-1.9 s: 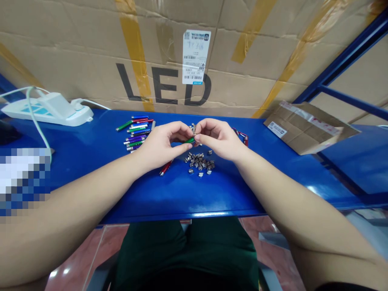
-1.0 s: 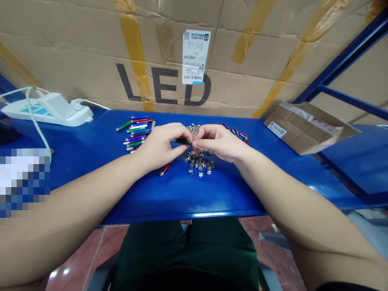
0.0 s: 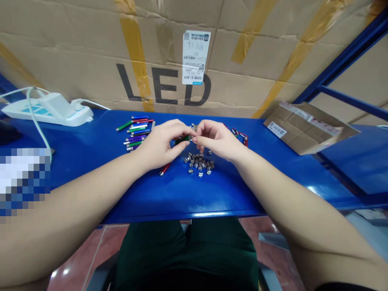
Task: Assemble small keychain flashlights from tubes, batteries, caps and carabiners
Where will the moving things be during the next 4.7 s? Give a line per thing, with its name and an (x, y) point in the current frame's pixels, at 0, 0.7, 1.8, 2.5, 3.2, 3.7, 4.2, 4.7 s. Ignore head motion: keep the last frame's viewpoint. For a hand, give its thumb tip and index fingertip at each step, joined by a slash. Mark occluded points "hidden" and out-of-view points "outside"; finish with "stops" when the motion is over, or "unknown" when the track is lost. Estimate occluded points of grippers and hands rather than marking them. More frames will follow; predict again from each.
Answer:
left hand: (187, 142)/(195, 138) (189, 142)/(190, 141) (188, 147)/(190, 147) (188, 147)/(190, 147) (189, 146)/(190, 145) (190, 147)/(190, 144) (188, 143)/(191, 140) (189, 143)/(187, 138)
right hand: (189, 140)/(199, 138) (188, 145)/(197, 140) (190, 148)/(195, 147) (190, 149)/(195, 147) (190, 147)/(194, 144) (190, 147)/(195, 143) (191, 145)/(195, 140) (195, 139)/(197, 139)

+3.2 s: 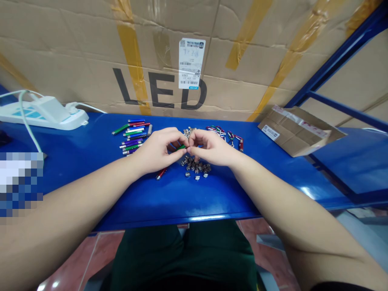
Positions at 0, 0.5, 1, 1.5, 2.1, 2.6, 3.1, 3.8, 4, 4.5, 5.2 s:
left hand: (186, 150)/(187, 149) (187, 150)/(187, 147) (185, 147)/(187, 144) (185, 147)/(184, 142) (184, 145)/(180, 140) (186, 146)/(182, 141) stops
right hand: (186, 151)/(191, 148) (187, 151)/(192, 147) (188, 149)/(192, 144) (192, 143)/(193, 142) (193, 147)/(192, 147) (195, 150)/(194, 150) (198, 150)/(193, 152) (203, 148)/(196, 148) (202, 148)/(196, 148) stops

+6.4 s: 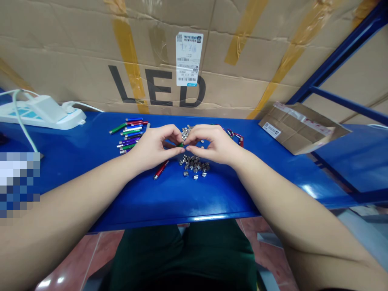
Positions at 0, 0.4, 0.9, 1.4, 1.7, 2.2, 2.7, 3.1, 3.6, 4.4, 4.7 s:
left hand: (186, 151)/(181, 143) (186, 151)/(180, 143) (183, 146)/(184, 144) (184, 147)/(183, 143) (184, 147)/(183, 144) (184, 148)/(182, 144) (185, 150)/(183, 146) (185, 151)/(183, 147) (185, 150)/(182, 147) (188, 153)/(189, 147) (189, 154)/(189, 148)
right hand: (188, 147)/(186, 149) (189, 145)/(185, 145) (193, 144)/(189, 145) (194, 147)/(190, 148) (194, 147)/(193, 148) (196, 148)/(193, 150) (195, 148)/(190, 150) (195, 148)/(190, 150) (195, 148)/(191, 150) (193, 137)/(191, 139) (192, 139)/(191, 141)

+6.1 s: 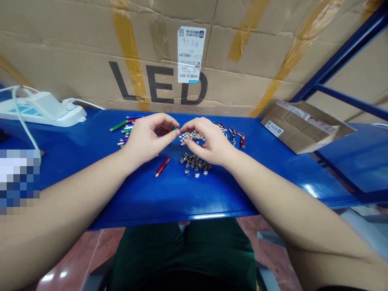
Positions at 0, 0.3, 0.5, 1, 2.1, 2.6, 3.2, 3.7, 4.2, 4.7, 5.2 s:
green flashlight tube: (173, 129) (171, 127) (171, 127) (168, 126) (170, 138) (168, 143) (177, 143) (178, 144) (174, 145) stops
end cap with green carabiner: hidden hidden hidden (212, 138) (226, 140) (217, 143) (203, 141) (193, 144) (189, 145) stops
left hand: (184, 133)/(178, 130) (180, 130)/(175, 128) (180, 131)/(175, 128) (177, 129)/(173, 127) (175, 127)/(171, 120) (179, 138)/(173, 127) (185, 151)/(181, 140) (188, 152)/(182, 143) stops
right hand: (187, 139)/(182, 136) (189, 138)/(186, 138) (181, 151)/(175, 149) (205, 140)/(201, 142) (231, 141)/(228, 143) (213, 150)/(212, 149) (194, 143)/(196, 144) (188, 145)/(189, 147) (186, 146)/(189, 147) (184, 146)/(189, 141) (186, 149)/(187, 142)

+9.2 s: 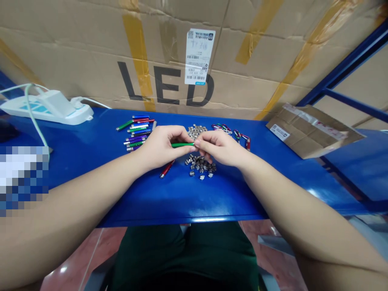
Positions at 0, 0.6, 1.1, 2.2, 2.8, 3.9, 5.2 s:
green flashlight tube: (183, 145) (181, 143) (182, 144) (183, 148) (170, 135) (177, 138) (182, 136)
end cap with green carabiner: (197, 145) (196, 142) (197, 144) (197, 148) hidden hidden (192, 128)
left hand: (197, 151)/(190, 146) (199, 150)/(190, 144) (197, 149)/(191, 147) (194, 152)/(189, 153) (185, 134)/(189, 130) (190, 139)/(188, 136) (189, 141)/(185, 137)
right hand: (190, 144)/(198, 153) (194, 145)/(197, 148) (191, 137)/(199, 150) (190, 141)/(201, 152) (224, 122)/(223, 131) (207, 135)/(203, 130) (187, 136)/(186, 133)

